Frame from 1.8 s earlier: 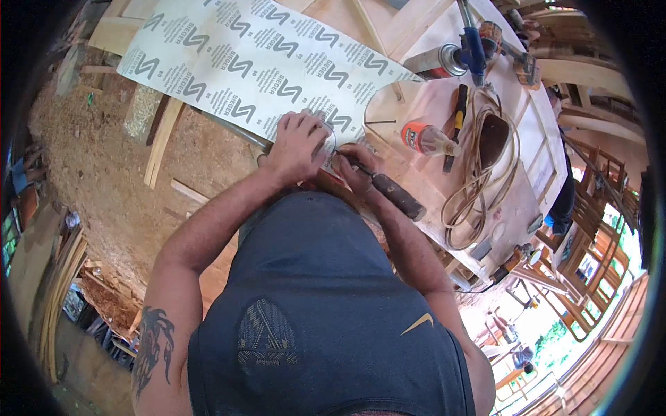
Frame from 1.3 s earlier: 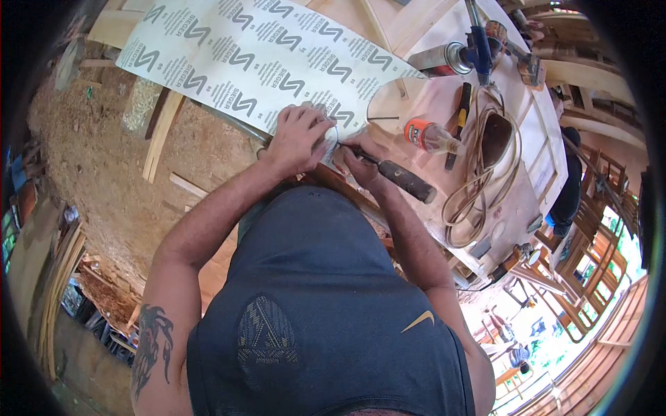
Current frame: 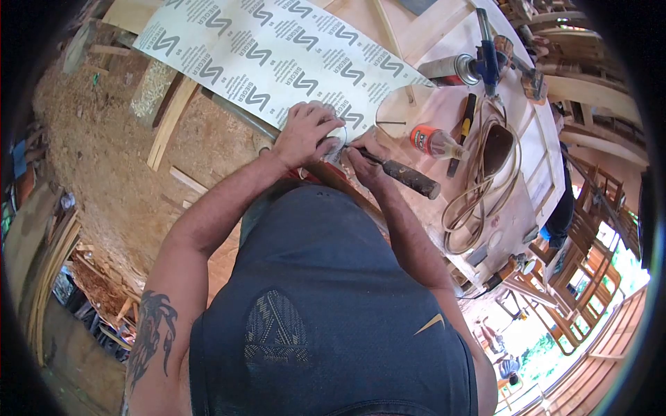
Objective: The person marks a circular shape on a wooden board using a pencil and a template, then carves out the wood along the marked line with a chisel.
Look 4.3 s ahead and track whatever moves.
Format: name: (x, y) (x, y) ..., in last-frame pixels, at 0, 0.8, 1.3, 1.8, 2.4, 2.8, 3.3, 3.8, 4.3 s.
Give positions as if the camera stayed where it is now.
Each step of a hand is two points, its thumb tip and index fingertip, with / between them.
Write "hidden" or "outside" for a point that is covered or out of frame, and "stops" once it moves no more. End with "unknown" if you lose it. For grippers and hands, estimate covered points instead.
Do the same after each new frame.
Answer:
dark-handled chisel: (393, 168) (403, 147) (405, 144) (399, 140) (395, 143) (394, 151) (379, 150) (374, 143) (370, 140)
right hand: (349, 151)/(353, 148) (354, 138)/(355, 138) (355, 139)/(356, 138) (353, 139)/(357, 139) (351, 142)/(353, 144) stops

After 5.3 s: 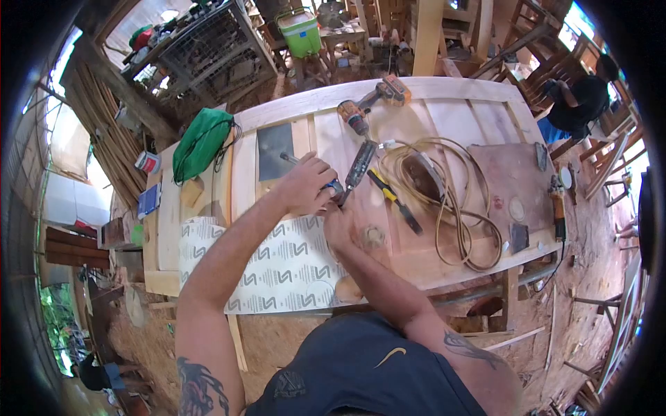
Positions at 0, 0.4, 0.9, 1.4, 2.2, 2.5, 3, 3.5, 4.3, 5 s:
dark-handled chisel: (354, 178) (353, 176) (357, 176) (356, 181) (344, 257) (332, 266) (328, 265) (324, 268) (321, 274) (344, 259)
gas canister with blue torch head: (329, 189) (331, 183) (331, 177) stops
left hand: (328, 192)/(334, 179) (340, 182)/(335, 171) (329, 184)/(329, 167) (328, 179)/(336, 152) (307, 314)/(315, 319) (306, 305)/(312, 304) (312, 301)/(316, 293) (314, 297)/(315, 288) (314, 295)/(316, 288) (318, 303)/(317, 296)
right hand: (327, 200)/(334, 185) (329, 187)/(330, 178) (324, 194)/(338, 175) (329, 198)/(337, 180) (341, 277)/(342, 279) (338, 281)/(338, 279) (330, 291)/(333, 293) (328, 291)/(333, 295) (328, 300)/(330, 299) (339, 282)/(336, 285)

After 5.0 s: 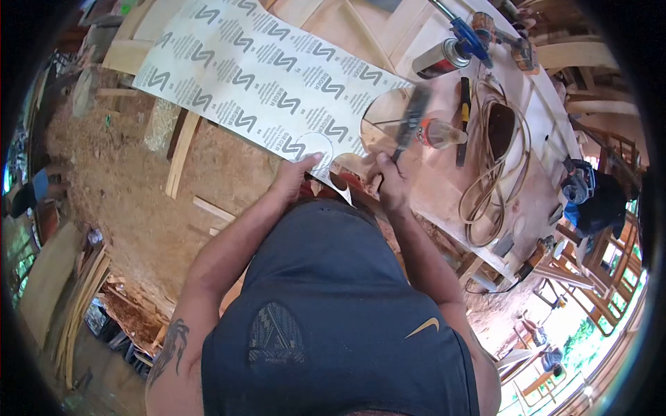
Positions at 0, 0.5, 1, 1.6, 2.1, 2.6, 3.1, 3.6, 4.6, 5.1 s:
dark-handled chisel: (406, 133) (386, 153) (381, 144) (382, 157) (387, 168) (387, 147) (388, 139) (387, 137) (382, 142) (382, 143)
white sheet with printed logos: (260, 73) (258, 80) (269, 84) (270, 89) stops
right hand: (381, 153)/(369, 152) (348, 147)/(354, 146) (349, 149)/(345, 143) (337, 152)/(338, 147) (340, 156)/(337, 150) (339, 149)/(338, 145) stops

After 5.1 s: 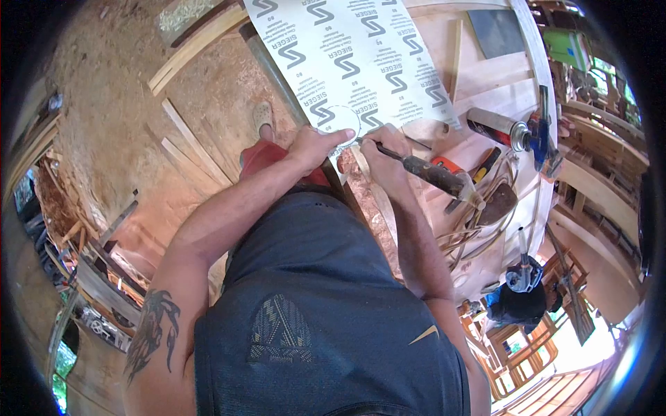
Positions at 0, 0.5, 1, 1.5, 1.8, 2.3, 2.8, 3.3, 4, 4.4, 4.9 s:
dark-handled chisel: (414, 165) (412, 166) (408, 172) (415, 167) (429, 166) (428, 159) (415, 161) (421, 161) (423, 155) (421, 152) (418, 146)

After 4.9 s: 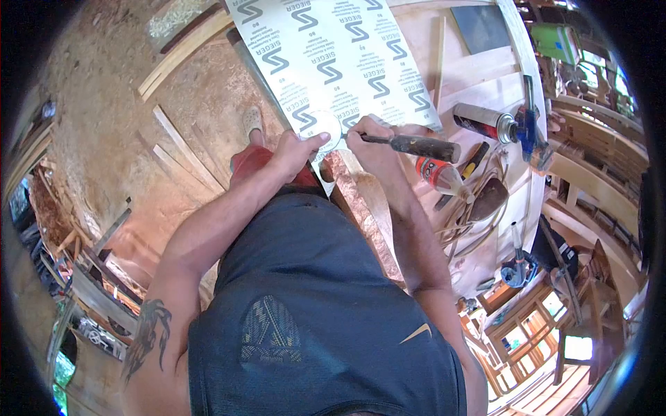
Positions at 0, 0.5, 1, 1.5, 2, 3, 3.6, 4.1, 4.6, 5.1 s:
dark-handled chisel: (403, 144) (400, 148) (400, 149) (404, 145) (410, 143) (404, 127) (403, 134) (404, 134) (403, 136) (424, 137)
right hand: (352, 134)/(356, 135) (352, 135)/(354, 136) (351, 136)/(355, 138) (353, 136)/(356, 137) (357, 132)/(357, 131) (352, 127)/(355, 128) (353, 128)/(355, 130) (352, 128)/(355, 131) (351, 130)/(355, 132) (368, 127)/(363, 126)

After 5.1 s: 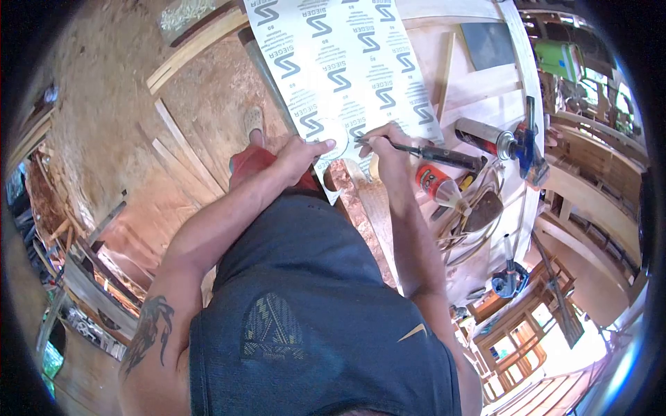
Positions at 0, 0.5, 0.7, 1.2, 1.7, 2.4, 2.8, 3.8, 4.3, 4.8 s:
dark-handled chisel: (427, 152) (465, 183) (455, 190) (414, 154) (418, 154) (414, 149) (413, 144) (406, 130) (407, 132) (408, 135)
white sheet with printed logos: (328, 52) (330, 33) (333, 42) (334, 53) stops
left hand: (332, 141)/(332, 137) (331, 113)/(334, 106) (336, 134)/(333, 123) (335, 147)/(332, 137) (336, 144)/(339, 136) (336, 145)/(334, 135) stops
right hand: (373, 138)/(369, 137) (416, 134)/(416, 129) (409, 146)/(410, 141) (363, 146)/(365, 143) (367, 146)/(369, 145) (362, 142)/(363, 139) (362, 140)/(364, 138) stops

